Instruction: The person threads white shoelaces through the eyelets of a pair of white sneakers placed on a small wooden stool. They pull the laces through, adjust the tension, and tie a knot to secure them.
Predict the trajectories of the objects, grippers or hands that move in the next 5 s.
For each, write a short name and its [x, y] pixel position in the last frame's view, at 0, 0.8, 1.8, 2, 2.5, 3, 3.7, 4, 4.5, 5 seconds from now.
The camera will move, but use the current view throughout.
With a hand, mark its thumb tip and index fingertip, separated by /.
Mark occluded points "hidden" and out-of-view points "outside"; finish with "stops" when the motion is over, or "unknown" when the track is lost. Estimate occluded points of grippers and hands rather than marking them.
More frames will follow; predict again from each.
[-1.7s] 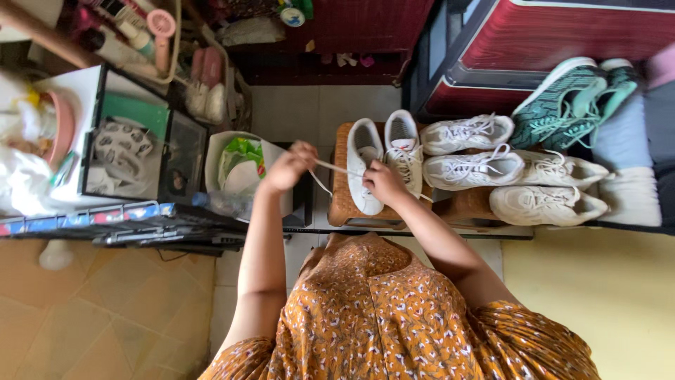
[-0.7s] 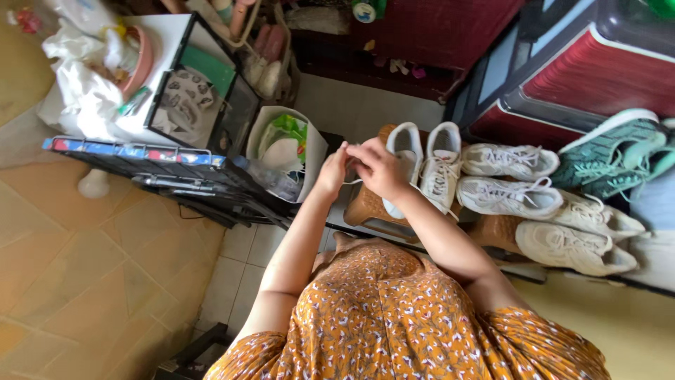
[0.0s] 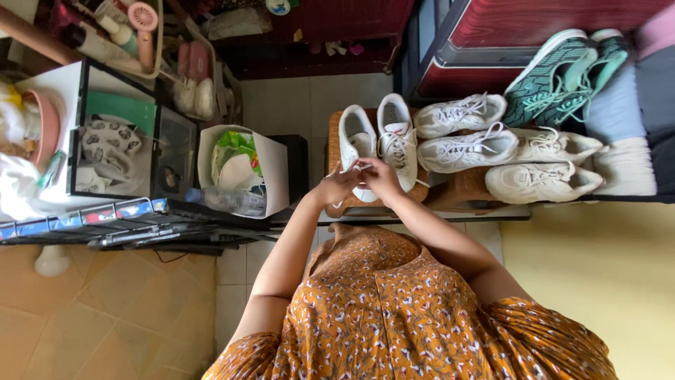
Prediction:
white shoelace: [356, 169] [356, 182] [359, 176] [359, 176] [358, 178] [472, 123] [372, 167] [379, 168] [482, 150] [387, 166]
left hand: [355, 184]/[360, 179] [359, 180]/[358, 177] [348, 167]/[343, 170] [352, 168]/[347, 170] [355, 156]/[347, 161] [353, 157]/[344, 161] [364, 159]/[364, 155] [364, 166]/[365, 159] [360, 138]/[355, 136] [342, 126]/[334, 113]
right hand: [359, 175]/[357, 164] [356, 180]/[352, 180] [360, 169]/[358, 163] [361, 170]/[358, 163] [363, 164]/[361, 165] [661, 69]/[651, 72] [387, 179]/[388, 175] [394, 182]/[395, 180] [651, 135]/[632, 143] [465, 128]/[456, 131]

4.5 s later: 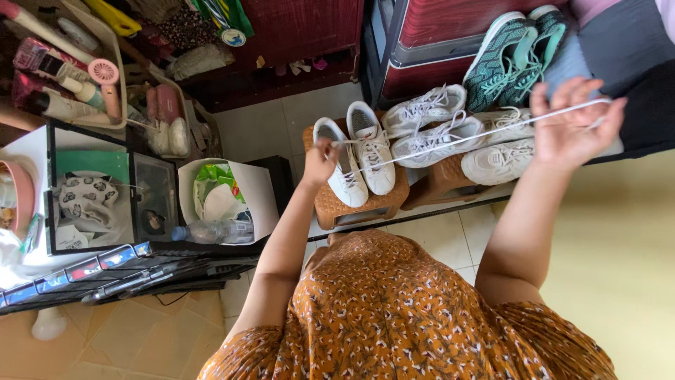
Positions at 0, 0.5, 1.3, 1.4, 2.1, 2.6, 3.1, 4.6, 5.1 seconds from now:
white shoelace: [454, 142] [366, 171] [353, 177] [353, 177] [352, 177] [318, 159] [330, 172] [343, 180] [339, 180]
left hand: [337, 148]/[332, 146] [318, 138]/[307, 127] [349, 172]/[348, 165] [349, 173]/[347, 165] [348, 173]/[349, 167] [283, 146]/[284, 151] [318, 177]/[319, 172] [329, 175]/[329, 180] [304, 129]/[308, 128]
right hand: [611, 106]/[593, 116] [435, 123]/[427, 128] [360, 161]/[362, 158] [357, 161]/[360, 159] [358, 166]/[359, 163] [351, 175]/[350, 167] stops

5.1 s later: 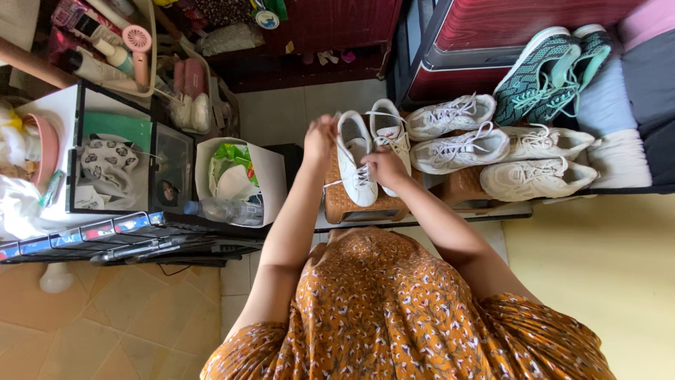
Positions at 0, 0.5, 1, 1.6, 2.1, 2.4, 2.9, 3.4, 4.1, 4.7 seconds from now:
white shoelace: [356, 174] [391, 136] [418, 180] [365, 174] [361, 160] [332, 139] [348, 149] [362, 174] [360, 162] [355, 164]
left hand: [327, 120]/[331, 118] [380, 142]/[381, 140] [382, 176]/[388, 171] [363, 162]/[363, 157] [351, 149]/[353, 146] [280, 109]/[279, 110] [365, 171]/[362, 154] [357, 164]/[361, 154] [345, 137]/[347, 138] [330, 149]/[314, 134]
right hand: [372, 167]/[365, 163] [442, 85]/[439, 86] [456, 121]/[449, 112] [377, 158]/[377, 157] [371, 157]/[367, 153] [366, 159]/[362, 155] [381, 186]/[383, 174] [378, 184]/[371, 181] [379, 162]/[364, 155] [374, 162]/[363, 152]

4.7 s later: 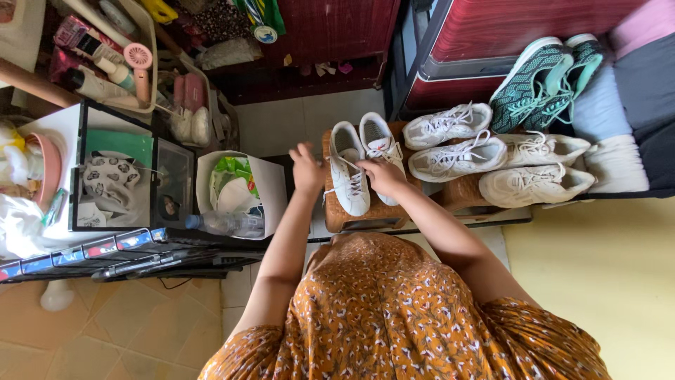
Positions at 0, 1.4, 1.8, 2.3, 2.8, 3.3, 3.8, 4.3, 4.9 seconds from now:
white shoelace: [350, 174] [268, 184] [341, 176] [345, 178] [346, 179] [346, 182] [434, 149] [372, 173] [321, 170]
left hand: [325, 160]/[308, 145] [132, 196]/[131, 173] [330, 171]/[329, 165] [338, 181]/[331, 178] [338, 178]/[332, 176] [344, 165]/[335, 168] [343, 167]/[333, 169] [350, 167]/[346, 161] [289, 175]/[295, 173]
right hand: [369, 171]/[357, 162] [367, 167]/[355, 163] [357, 169]/[352, 166] [354, 174]/[347, 169] [351, 175]/[347, 170] [351, 175]/[348, 172] [584, 112]/[569, 110] [407, 149]/[405, 150] [345, 164]/[344, 161]

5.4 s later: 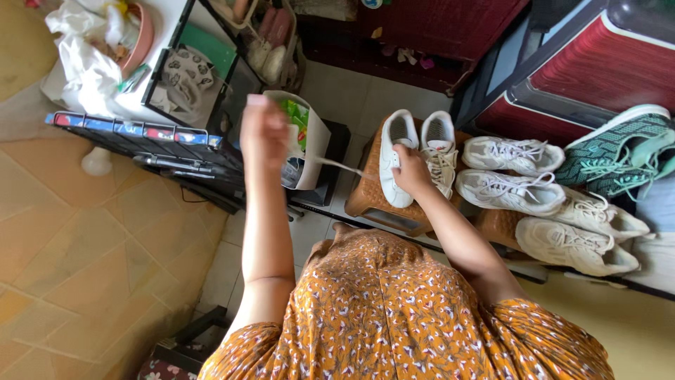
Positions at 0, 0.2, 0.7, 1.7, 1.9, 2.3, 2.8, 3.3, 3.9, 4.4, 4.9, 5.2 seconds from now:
white shoelace: [337, 165] [369, 180] [398, 181] [398, 177] [397, 175] [399, 169] [444, 153] [493, 187] [412, 174] [424, 174] [472, 173] [479, 174]
left hand: [260, 102]/[268, 112] [364, 147]/[365, 144] [393, 167]/[388, 164] [393, 165]/[390, 162] [395, 165]/[391, 164] [404, 159]/[387, 154] [403, 159]/[400, 154] [400, 160]/[397, 153] [401, 166]/[403, 163] [409, 135]/[404, 136] [410, 110]/[406, 99] [408, 160]/[408, 160]
right hand: [394, 167]/[395, 149] [404, 160]/[402, 148] [407, 164]/[404, 152] [405, 162]/[401, 152] [404, 161]/[400, 151] [409, 160]/[401, 146] [502, 143]/[502, 147] [642, 214]/[651, 208] [428, 188]/[430, 184] [454, 185]/[457, 191] [635, 169]/[610, 185] [627, 168]/[621, 170]

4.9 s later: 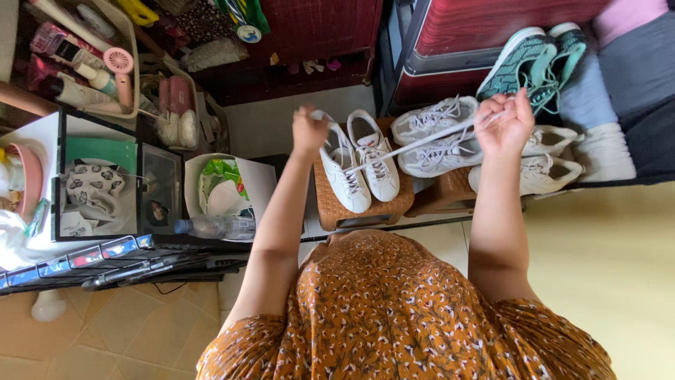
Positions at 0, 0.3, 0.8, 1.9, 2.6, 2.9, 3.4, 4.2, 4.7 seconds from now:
white shoelace: [401, 150] [411, 145] [356, 174] [350, 181] [330, 161] [347, 174] [341, 180] [367, 154] [354, 171]
left hand: [325, 118]/[316, 109] [347, 160]/[348, 160] [347, 168]/[347, 164] [348, 167]/[350, 164] [285, 130]/[283, 127] [337, 150]/[328, 145] [320, 183]/[319, 181] [315, 178]/[311, 178] [339, 163]/[341, 163]
right hand: [524, 87]/[512, 109] [523, 85]/[519, 89] [445, 115]/[436, 109] [363, 167]/[350, 153] [371, 167]/[353, 159] [367, 166]/[351, 154] [349, 159]/[355, 162] [450, 89]/[444, 98] [381, 155]/[378, 155]

